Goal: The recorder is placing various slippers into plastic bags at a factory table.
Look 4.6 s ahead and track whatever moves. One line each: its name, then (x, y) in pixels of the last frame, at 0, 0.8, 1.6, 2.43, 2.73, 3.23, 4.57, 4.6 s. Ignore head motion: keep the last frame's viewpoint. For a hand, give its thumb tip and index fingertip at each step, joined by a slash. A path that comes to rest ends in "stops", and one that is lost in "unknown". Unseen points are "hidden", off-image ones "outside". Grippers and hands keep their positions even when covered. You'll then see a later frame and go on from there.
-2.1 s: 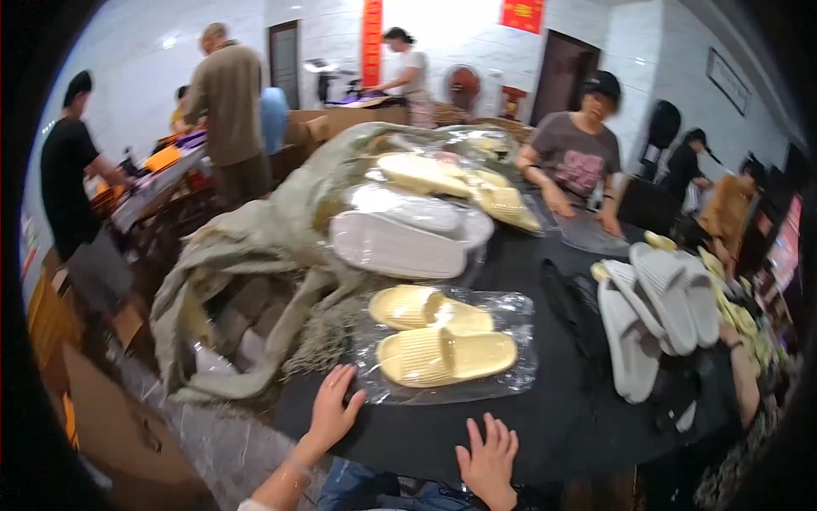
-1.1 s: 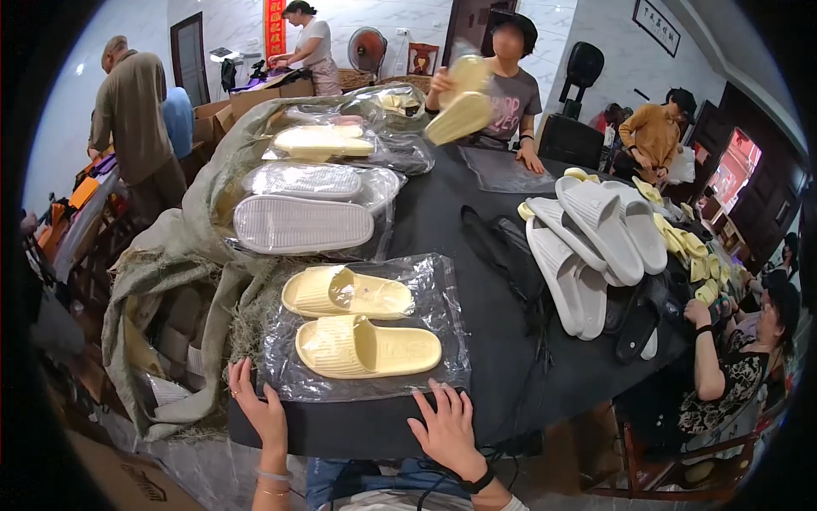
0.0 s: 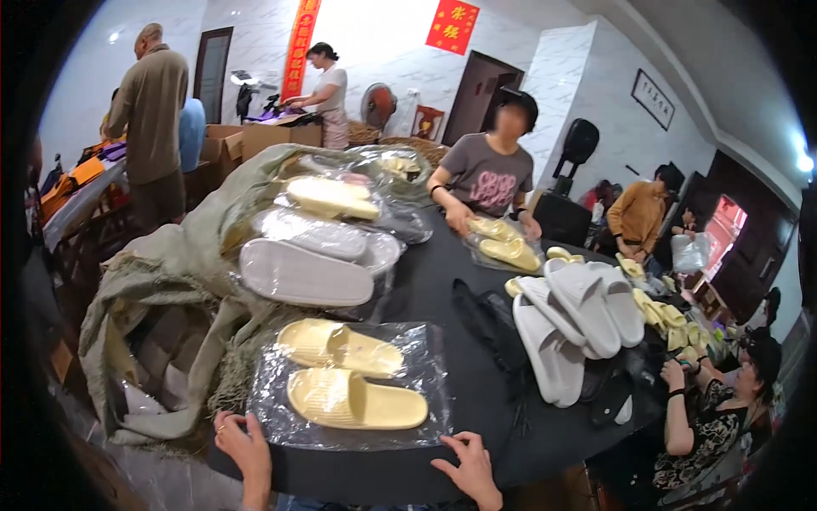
pair of yellow slippers: (347, 376) (347, 376) (347, 376) (347, 376) (347, 376) (347, 376) (364, 403) (365, 401)
clear plastic bag: (351, 385) (351, 385) (351, 385) (351, 385) (351, 385) (379, 396) (374, 406) (376, 404)
left hand: (250, 420)/(240, 422) (257, 424)/(254, 415) (292, 434)/(286, 420) (290, 442)/(290, 432) (286, 442)/(288, 439) (303, 458)/(305, 455) (323, 445)/(300, 414) (323, 445)/(300, 414)
right hand: (434, 462)/(446, 439) (586, 510)/(669, 482) (431, 492)/(424, 483) (450, 454)/(464, 435) (451, 452)/(452, 448) (457, 445)/(460, 439) (371, 415)/(356, 384) (371, 413)/(356, 383)

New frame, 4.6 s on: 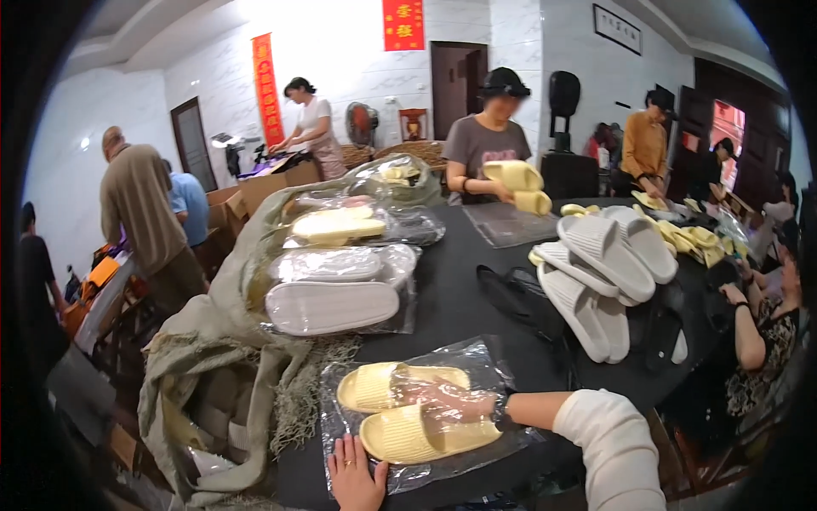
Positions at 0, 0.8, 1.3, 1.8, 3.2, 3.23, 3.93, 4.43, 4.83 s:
pair of yellow slippers: (415, 413) (611, 362) (416, 441) (406, 440) (439, 413) (442, 412) (459, 387) (547, 286) (646, 222)
clear plastic bag: (428, 413) (449, 409) (430, 421) stops
left hand: (385, 464)/(356, 440) (433, 462)/(393, 428) (424, 466)/(405, 434) (426, 465)/(405, 435) (357, 393)/(341, 371) stops
right hand: (425, 422)/(403, 398) (618, 377)/(615, 354) (431, 448)/(425, 413) (403, 436)/(411, 409) (439, 408)/(447, 384) (442, 404)/(451, 381) (454, 378)/(460, 362) (553, 280)/(553, 272) (610, 226)/(623, 211)

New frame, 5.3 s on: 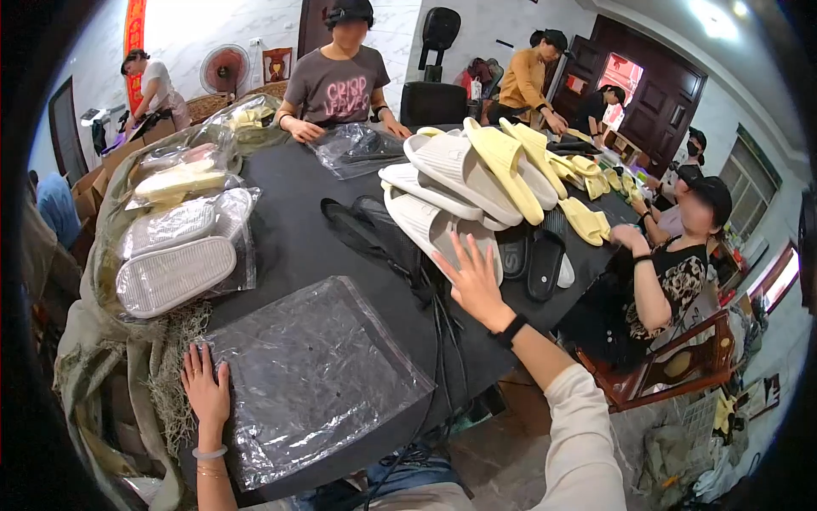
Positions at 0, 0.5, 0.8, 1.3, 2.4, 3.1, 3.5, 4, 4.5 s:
pair of white slippers: hidden hidden hidden hidden hidden (131, 447) (112, 360) (248, 383) (250, 342)
clear plastic bag: hidden hidden hidden hidden hidden (127, 445) (93, 362) (269, 379) (270, 335)
left hand: (222, 368)/(203, 347) (225, 367)/(206, 346) (218, 367)/(201, 347) (226, 364)/(206, 344) (143, 450)/(121, 468) unknown
right hand: (456, 281)/(437, 247) (456, 214)/(439, 190) (442, 234)/(437, 209) (302, 357)/(287, 336) (284, 377)/(273, 373) (274, 383)/(262, 380) (273, 367)/(265, 368) (328, 323)/(303, 327) (337, 295)/(312, 293)

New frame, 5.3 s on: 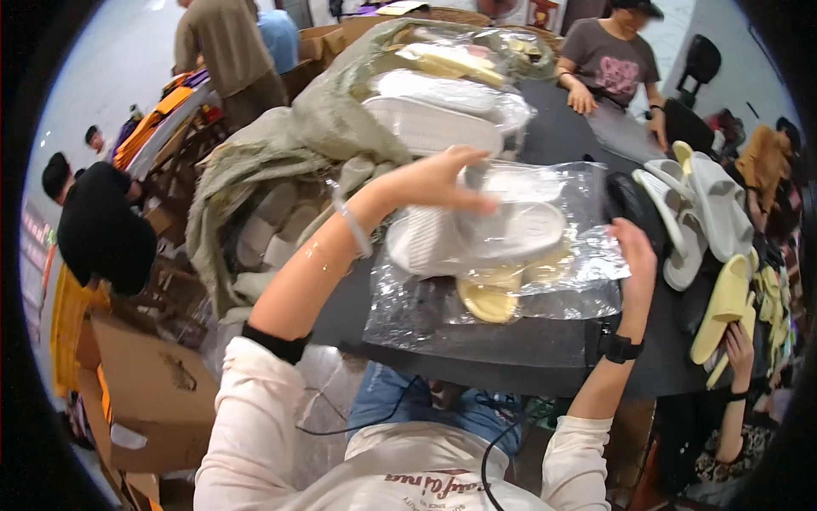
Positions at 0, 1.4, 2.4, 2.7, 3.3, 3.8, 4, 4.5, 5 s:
pair of white slippers: (475, 224) (471, 233) (463, 227) (481, 238) (629, 249) (440, 233) (466, 276) hidden hidden
clear plastic bag: (504, 227) (496, 246) (495, 235) (504, 241) (502, 246) (488, 273) stops
yellow slippers in a clear bag: (508, 284) (508, 284) (508, 284) (508, 284) (508, 284) (508, 284) (508, 284) (520, 238) (589, 154)
left hand: (487, 207)/(486, 156) (398, 207)/(406, 208) (402, 207)/(408, 207) (406, 214)/(410, 211) (419, 230)/(405, 211) unknown
right hand: (632, 236)/(625, 224) (587, 247)/(597, 258) (458, 242)/(460, 215) (498, 243)/(498, 234) (658, 263)/(657, 250) (492, 261)/(497, 239) (482, 255)/(486, 241) (560, 251)/(570, 261) (620, 117)/(625, 98)

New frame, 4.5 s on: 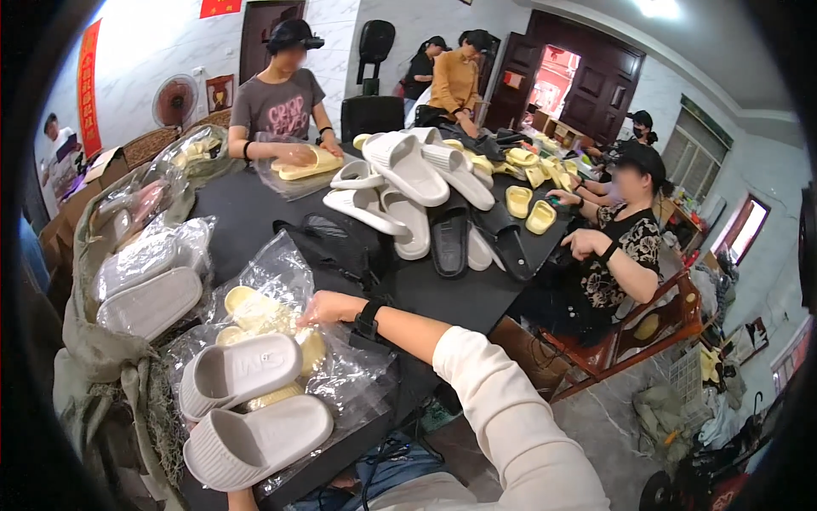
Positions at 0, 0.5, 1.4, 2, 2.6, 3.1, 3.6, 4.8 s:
pair of white slippers: hidden hidden hidden hidden hidden (217, 430) (234, 411) (284, 332)
yellow slippers in a clear bag: (271, 335) (267, 226) (279, 233) stops
right hand: (302, 321)/(318, 318) (266, 178)/(264, 158) (352, 379)/(374, 373) (355, 381)/(374, 369) (291, 348)/(279, 332) (305, 430)/(259, 403) (282, 373)/(271, 369) (314, 318)/(309, 305)

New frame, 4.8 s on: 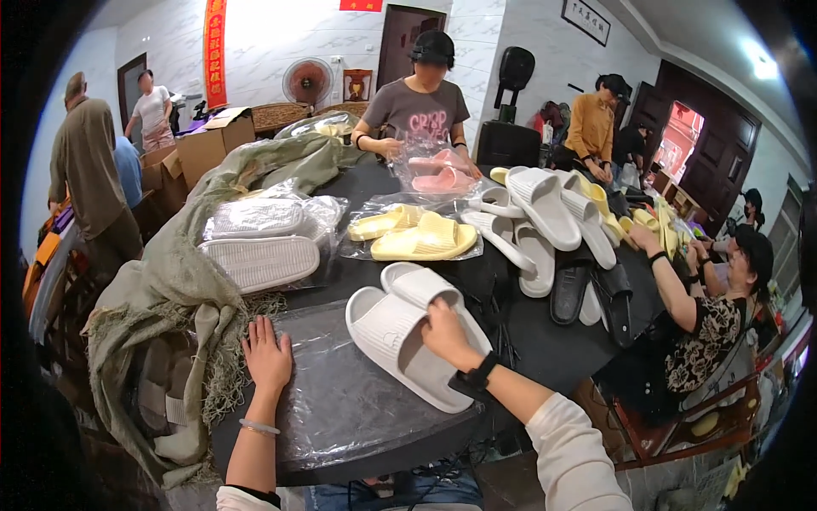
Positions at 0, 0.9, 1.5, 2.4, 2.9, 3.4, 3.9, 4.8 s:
pair of white slippers: (411, 332) (520, 250) stops
yellow slippers in a clear bag: (414, 234) (401, 234) (334, 322) (347, 342) (355, 350) (360, 383) (351, 385) (351, 372)
right hand: (426, 324)/(424, 310) (451, 260)/(436, 232) (310, 375)/(286, 330) (385, 280)/(393, 269) (433, 290)/(437, 272) (445, 383)/(449, 357) (434, 361)/(433, 353) (424, 291)/(425, 286)

